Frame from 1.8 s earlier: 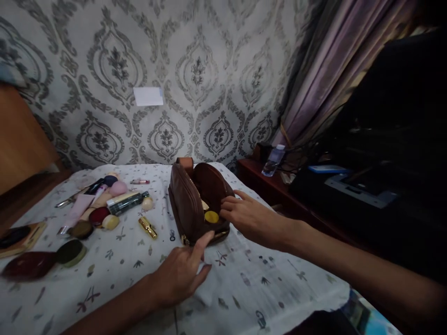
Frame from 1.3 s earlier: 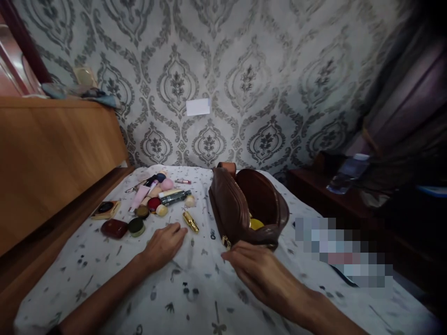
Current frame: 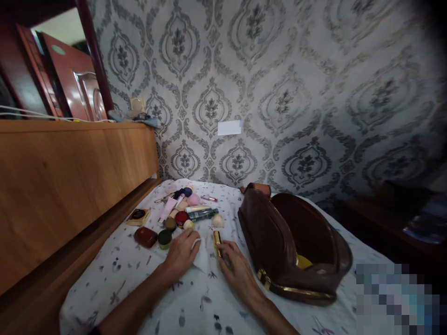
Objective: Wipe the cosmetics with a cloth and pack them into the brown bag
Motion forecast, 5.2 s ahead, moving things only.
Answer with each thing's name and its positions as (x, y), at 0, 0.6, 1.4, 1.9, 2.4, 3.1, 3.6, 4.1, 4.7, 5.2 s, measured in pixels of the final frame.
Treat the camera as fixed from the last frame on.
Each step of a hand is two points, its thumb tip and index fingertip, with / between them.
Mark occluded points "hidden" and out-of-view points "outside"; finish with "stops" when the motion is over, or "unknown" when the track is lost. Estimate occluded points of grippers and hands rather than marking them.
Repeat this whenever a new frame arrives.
pink tube with silver cap: (168, 209) (168, 209) (168, 209) (168, 209) (168, 209) (168, 209) (171, 225) (177, 253) (196, 280) (202, 281)
white wiping cloth: (200, 257) hidden hidden hidden (159, 201) hidden hidden (174, 239) (201, 257) (218, 277)
left hand: (197, 238)/(198, 240) (180, 198)/(178, 193) (181, 203)/(181, 198) (191, 202)/(189, 198) (164, 195)/(162, 192) (167, 212)/(164, 208) unknown
right hand: (222, 257)/(214, 247) (222, 260)/(213, 248) (221, 260)/(212, 248) (222, 261)/(212, 249) (221, 260)/(211, 247) (220, 261)/(210, 250) (223, 260)/(215, 252) (222, 261)/(215, 255) (210, 275)/(205, 258) (204, 287)/(211, 272)

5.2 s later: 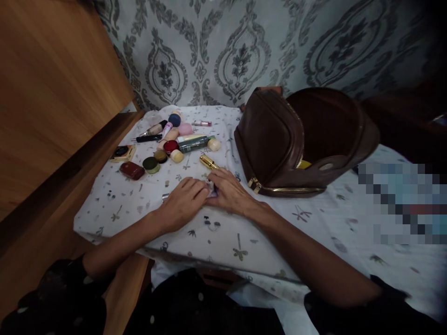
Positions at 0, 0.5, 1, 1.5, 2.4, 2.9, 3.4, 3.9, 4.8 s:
pink tube with silver cap: (194, 195) (191, 193) (191, 191) (197, 184) (197, 182) (195, 187) (199, 183) (201, 187) (186, 193)
white wiping cloth: (209, 190) (171, 193) (169, 190) (176, 173) (176, 167) (169, 185) (181, 171) (190, 171) (185, 190)
left hand: (205, 198)/(210, 195) (172, 199)/(176, 188) (175, 196)/(179, 184) (176, 166)/(180, 168) (180, 157)/(185, 165) (179, 156)/(176, 174) (177, 156)/(187, 158) (202, 171)/(204, 169) (189, 198)/(195, 191)
right hand: (197, 200)/(204, 188) (197, 199)/(200, 189) (198, 195)/(198, 187) (197, 186)/(200, 192) (199, 188)/(199, 187) (197, 194)/(195, 184) (198, 188)/(198, 182) (197, 188)/(205, 188) (201, 197)/(200, 190)

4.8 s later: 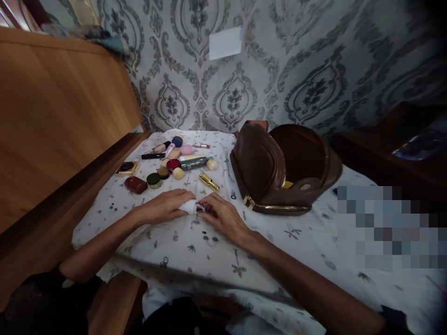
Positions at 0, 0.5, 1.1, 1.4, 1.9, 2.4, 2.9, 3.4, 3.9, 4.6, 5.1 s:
pink tube with silver cap: (187, 207) (190, 206) (182, 206) (184, 205) (190, 205) (183, 205) (190, 206) (188, 200) (185, 203) (183, 198) (191, 198)
white wiping cloth: (186, 204) (174, 201) (161, 199) (170, 196) (168, 198) (165, 200) (185, 205) (178, 197) (159, 193) (203, 205) (172, 190)
left hand: (190, 212)/(195, 205) (188, 209)/(189, 201) (164, 193)/(160, 200) (171, 194)/(173, 194) (187, 211)/(193, 200) (165, 206)/(167, 199) (182, 211)/(191, 201) (180, 203)/(180, 194) (167, 193)/(159, 199) (199, 214)/(209, 199) (172, 196)/(177, 183)
right hand: (201, 212)/(200, 205) (200, 212)/(200, 207) (200, 215)/(199, 207) (199, 213)/(199, 208) (200, 211)/(200, 207) (199, 216)/(197, 204) (200, 213)/(198, 206) (203, 208)/(202, 204) (204, 211)/(203, 201) (207, 208)/(204, 202) (205, 204)/(205, 204)

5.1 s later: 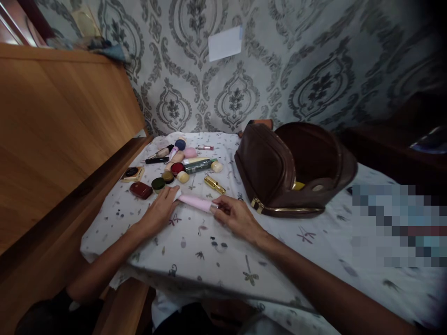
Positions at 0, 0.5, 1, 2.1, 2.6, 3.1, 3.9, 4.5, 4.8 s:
pink tube with silver cap: (196, 203) (202, 185) (215, 170) outside (308, 113) (275, 131) (270, 135) (271, 139) (271, 143)
white wiping cloth: (177, 195) (216, 196) (212, 194) (293, 171) (309, 178) (309, 176) (306, 177) (301, 179) (301, 179)
left hand: (177, 201)/(182, 187) (208, 204)/(219, 186) (216, 179)/(221, 179) (296, 169)/(297, 154) (295, 175)/(312, 162) (299, 175)/(307, 162) (289, 175)/(309, 162) (282, 178)/(307, 162) (281, 178)/(307, 162)
right hand: (211, 209)/(211, 208) (222, 197)/(222, 201) (224, 192)/(223, 193) outside (310, 103)/(313, 112) (281, 136)/(275, 134) (277, 130)/(269, 129) stops

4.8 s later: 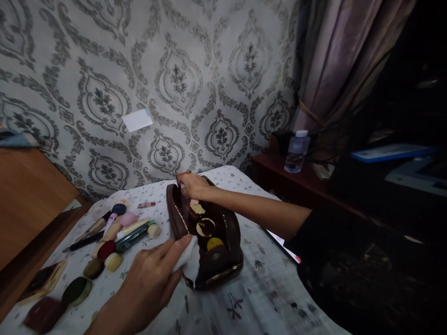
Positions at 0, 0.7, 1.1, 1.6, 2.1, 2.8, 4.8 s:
white wiping cloth: (189, 258) (190, 257) (190, 258) (190, 258) (190, 257) (190, 258) (87, 244)
left hand: (174, 261)/(191, 237) (174, 262)/(190, 238) (174, 262)/(191, 237) (173, 264)/(191, 238) (173, 265)/(190, 238) (173, 264)/(189, 237) (85, 245)/(93, 242)
right hand: (187, 191)/(181, 187) (188, 193)/(182, 189) (188, 192)/(184, 188) (184, 184)/(185, 190) (187, 191)/(183, 190) (185, 193)/(178, 194) (120, 311)/(135, 322)

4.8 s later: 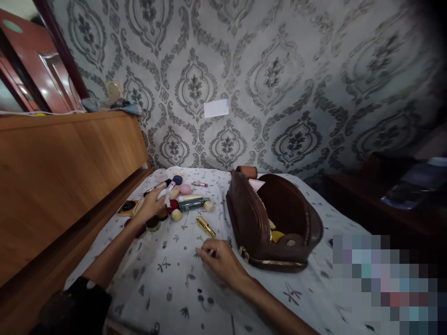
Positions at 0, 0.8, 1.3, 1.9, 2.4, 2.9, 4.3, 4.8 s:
cream tube with white cap: (189, 197) (186, 194) (185, 244) (181, 255) (185, 259) (178, 250) (189, 253) (197, 249)
white wiping cloth: (165, 195) (166, 222) (167, 245) (161, 242) (167, 244) (194, 268) (167, 256) (180, 243)
left hand: (164, 196)/(167, 196) (185, 195)/(184, 190) (168, 248)/(175, 239) (159, 239)/(161, 239) (165, 253)/(173, 242) (185, 269)/(193, 264) (183, 231)/(178, 241) (181, 231)/(184, 231)
right hand: (197, 249)/(207, 262) (200, 238)/(204, 254) (194, 256)/(201, 245) (190, 274)/(191, 255) (189, 283)/(189, 239) (191, 279)/(190, 236) (196, 265)/(190, 248) (196, 262)/(195, 246)

